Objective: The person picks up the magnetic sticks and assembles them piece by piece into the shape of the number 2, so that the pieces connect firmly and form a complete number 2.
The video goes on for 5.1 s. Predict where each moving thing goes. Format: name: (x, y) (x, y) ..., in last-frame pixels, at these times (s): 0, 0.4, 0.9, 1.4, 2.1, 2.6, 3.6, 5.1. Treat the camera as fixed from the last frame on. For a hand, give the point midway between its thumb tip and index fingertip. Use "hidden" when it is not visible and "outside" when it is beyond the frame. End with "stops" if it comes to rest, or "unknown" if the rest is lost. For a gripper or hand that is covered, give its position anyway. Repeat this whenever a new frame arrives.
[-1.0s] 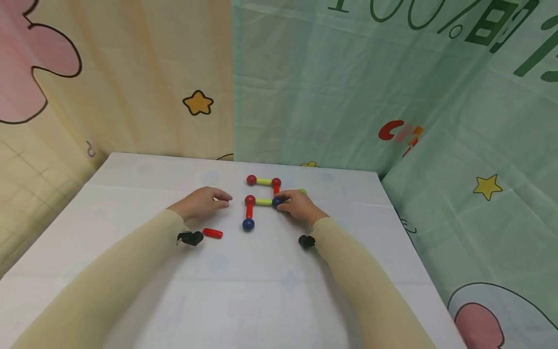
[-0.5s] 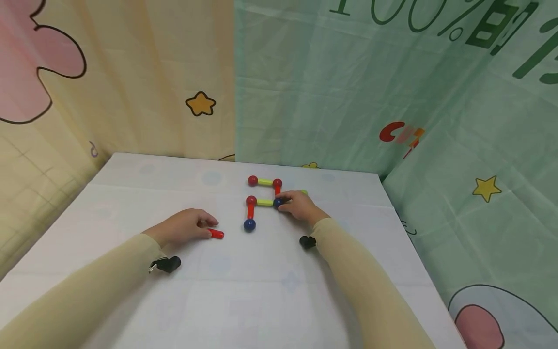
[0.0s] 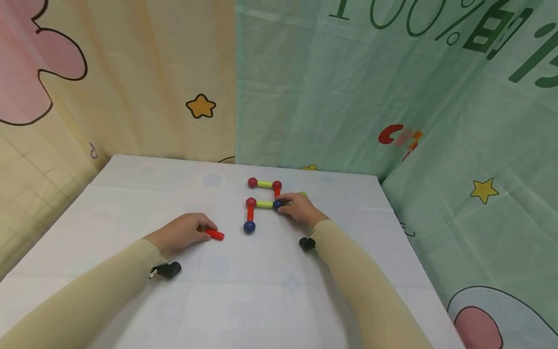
red magnetic stick: (214, 235) (215, 234) (216, 231) (234, 220) (262, 221) (265, 226) stops
left hand: (210, 236) (210, 235) (211, 233) (229, 224) (258, 225) (262, 229) stops
right hand: (274, 205) (274, 205) (274, 205) (274, 205) (274, 205) (274, 205) (274, 205) (298, 196)

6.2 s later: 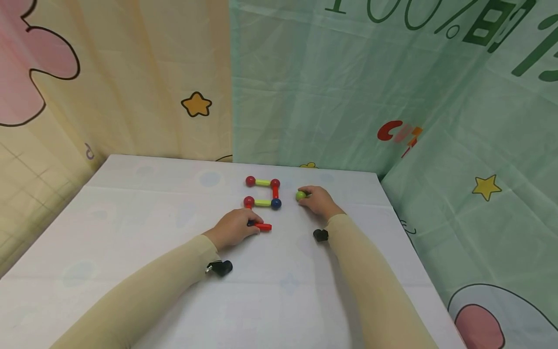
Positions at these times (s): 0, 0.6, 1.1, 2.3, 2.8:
green magnetic ball: (301, 196) (300, 202) (294, 211) (277, 219) (277, 220)
right hand: (297, 197) (296, 203) (289, 212) (273, 222) (273, 222)

